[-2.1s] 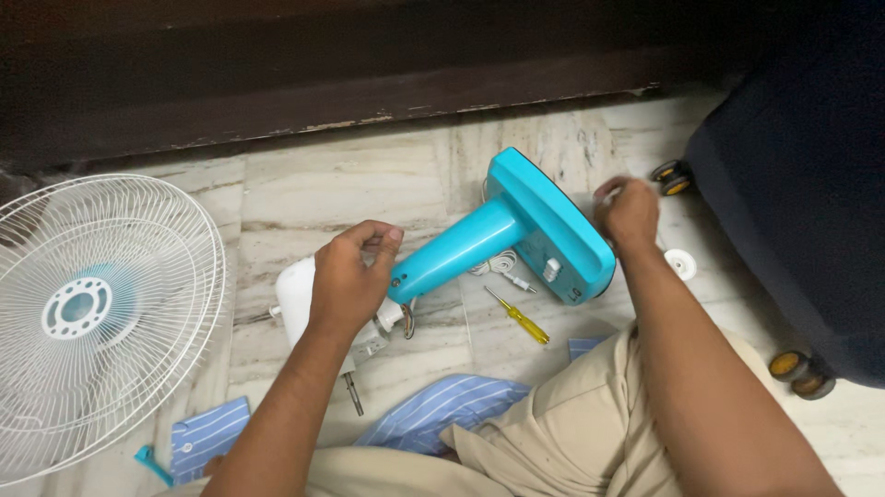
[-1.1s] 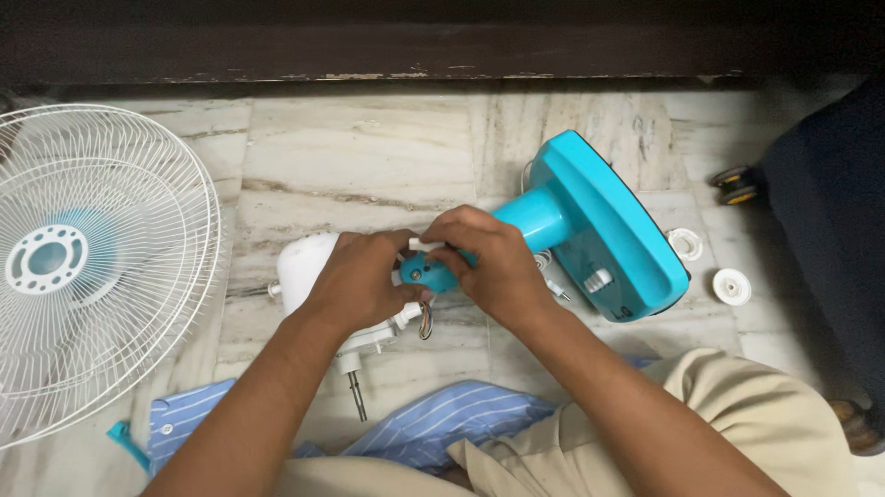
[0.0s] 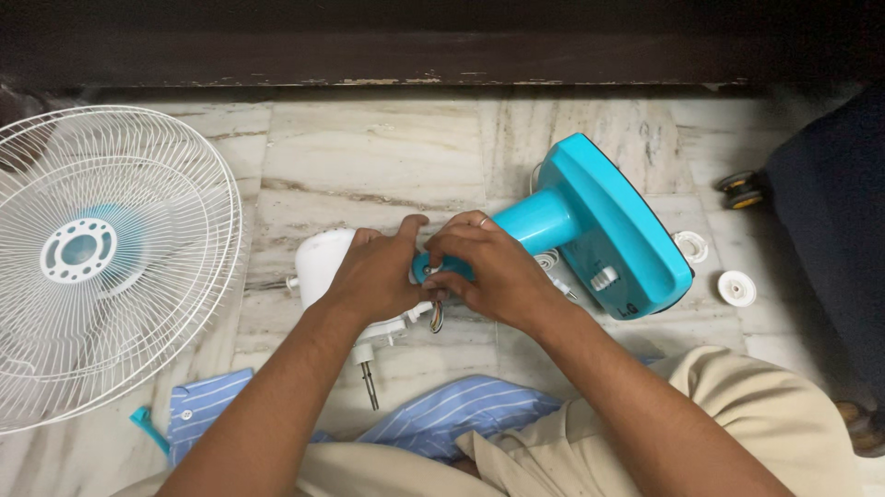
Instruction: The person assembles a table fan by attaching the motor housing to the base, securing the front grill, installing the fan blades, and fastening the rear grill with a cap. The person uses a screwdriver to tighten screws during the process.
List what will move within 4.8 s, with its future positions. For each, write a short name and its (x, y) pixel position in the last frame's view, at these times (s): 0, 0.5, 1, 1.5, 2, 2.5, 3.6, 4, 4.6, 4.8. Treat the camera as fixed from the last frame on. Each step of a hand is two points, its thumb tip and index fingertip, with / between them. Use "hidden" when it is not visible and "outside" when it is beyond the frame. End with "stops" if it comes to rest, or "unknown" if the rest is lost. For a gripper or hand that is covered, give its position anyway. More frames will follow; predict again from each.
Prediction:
right hand: (432, 289)/(436, 269) (446, 235)/(443, 226) (443, 236)/(439, 217) (447, 275)/(426, 231) (437, 286)/(422, 232) (440, 248)/(430, 225) (445, 272)/(430, 243) (449, 260)/(433, 239) (434, 280)/(430, 247) (433, 272)/(415, 248)

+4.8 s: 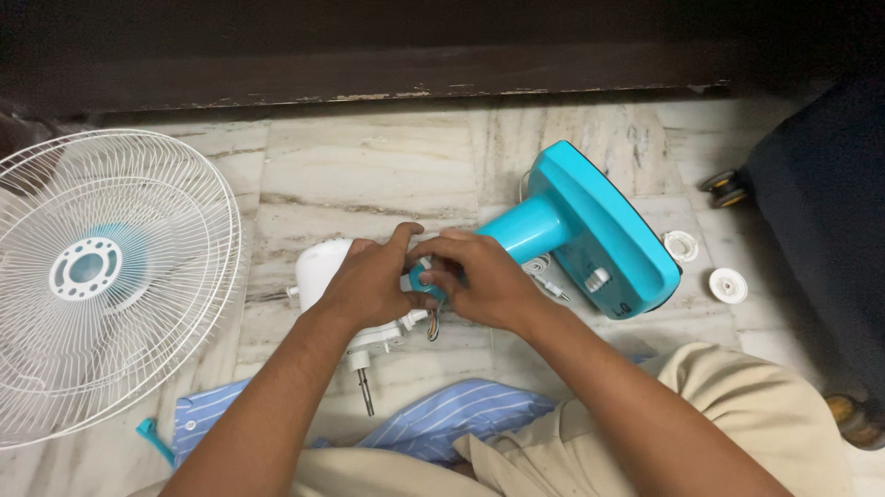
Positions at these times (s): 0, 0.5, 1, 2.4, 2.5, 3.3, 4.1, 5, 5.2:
left hand: (433, 313)/(418, 233) (435, 312)/(416, 226) (433, 311)/(417, 228) (432, 313)/(418, 229) (430, 314)/(414, 232) (433, 315)/(418, 233) (433, 314)/(417, 228) (420, 304)/(416, 221) (419, 298)/(418, 221)
right hand: (427, 280)/(408, 258) (432, 288)/(419, 255) (441, 276)/(409, 248) (424, 294)/(416, 284) (435, 279)/(415, 264) (445, 290)/(424, 275) (438, 282)/(424, 261) (420, 285)/(423, 240) (423, 272)/(424, 226)

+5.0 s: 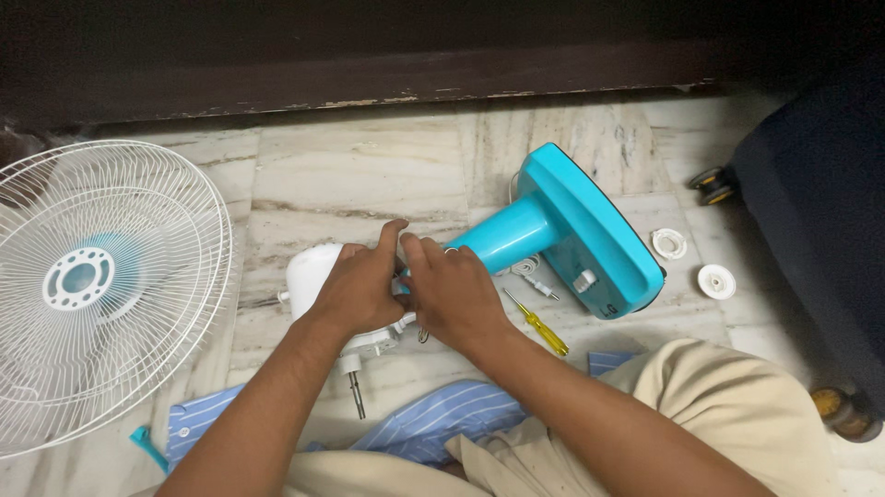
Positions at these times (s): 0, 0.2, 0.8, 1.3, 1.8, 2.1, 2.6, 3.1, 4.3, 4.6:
small white wing knob: hidden hidden (418, 273) hidden hidden hidden hidden (417, 212) stops
left hand: (408, 306)/(402, 224) (407, 301)/(404, 224) (417, 308)/(399, 224) (406, 304)/(396, 231) (407, 293)/(392, 227) (408, 294)/(388, 232) (416, 268)/(393, 226) (387, 301)/(360, 228) (353, 330)/(357, 266) (352, 294)/(347, 236)
right hand: (407, 288)/(409, 243) (409, 274)/(409, 229) (412, 295)/(402, 251) (403, 283)/(411, 234) (399, 273)/(438, 287) (402, 269)/(439, 291) (409, 262)/(437, 284) (463, 267)/(476, 260) (491, 258)/(457, 230) (481, 259)/(447, 232)

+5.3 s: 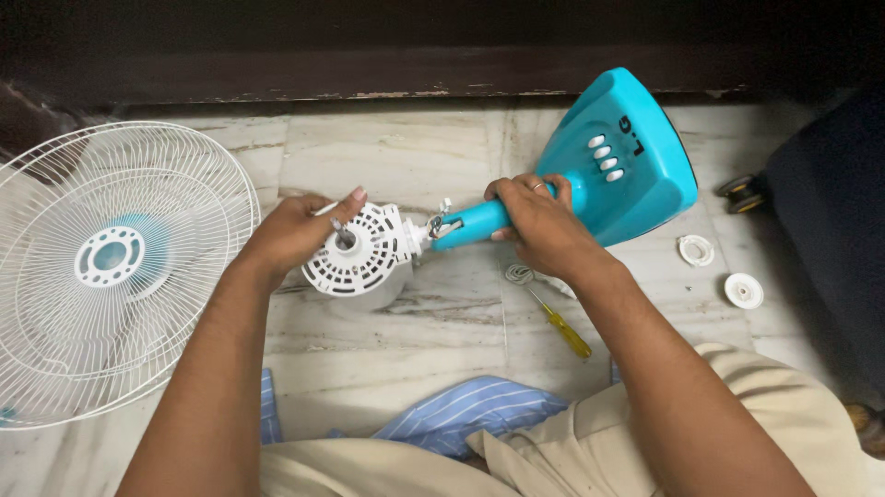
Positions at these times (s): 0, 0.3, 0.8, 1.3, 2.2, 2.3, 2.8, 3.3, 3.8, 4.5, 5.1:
turquoise fan stand with white motor housing: (507, 213) (508, 215) (531, 212) (527, 209) stops
yellow-handled screwdriver: (559, 323) (559, 323) (547, 328) (534, 334) (477, 273) stops
left hand: (362, 198)/(343, 223) (338, 171)/(339, 198) (477, 265)/(464, 197) (432, 255)/(443, 217) (424, 251)/(433, 223) (426, 251)/(434, 221) (426, 252)/(436, 225) (426, 252)/(437, 226) (428, 256)/(436, 230) (425, 258)/(436, 218) (424, 257)/(439, 218)
right hand: (499, 238)/(491, 201) (493, 252)/(480, 196) (554, 328)/(558, 298) (529, 329)/(519, 312) (485, 288)/(473, 272) (479, 286)/(473, 272) (471, 286)/(472, 279) (468, 284)/(470, 278) (474, 282)/(471, 274) (473, 274)/(472, 271) (462, 274)/(469, 274)

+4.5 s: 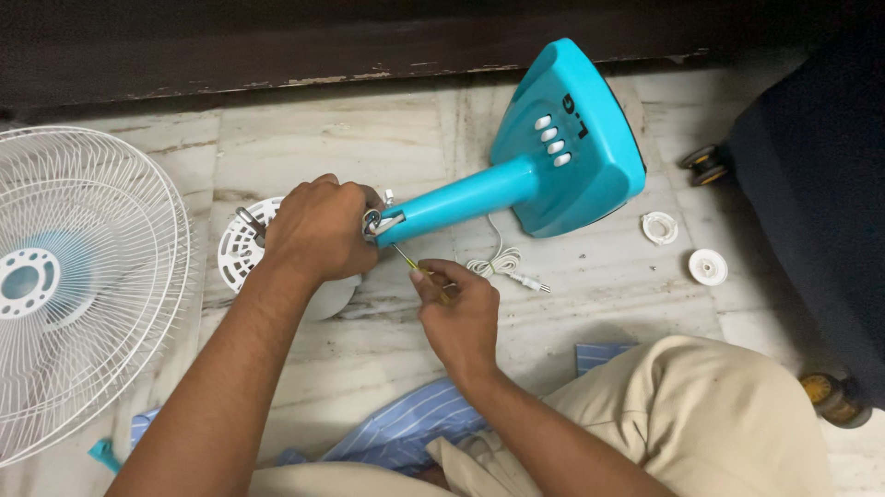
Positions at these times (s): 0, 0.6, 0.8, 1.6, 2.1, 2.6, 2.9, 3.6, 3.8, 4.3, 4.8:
right hand: (418, 273)/(419, 270) (407, 274)/(416, 273) (408, 263)/(399, 286) (403, 275)/(411, 273) (401, 264)/(409, 279) (409, 265)/(413, 280) (405, 267)/(419, 280) (414, 263)/(409, 274) (405, 268)/(415, 265) (401, 267)/(414, 264) (397, 272)/(414, 263)

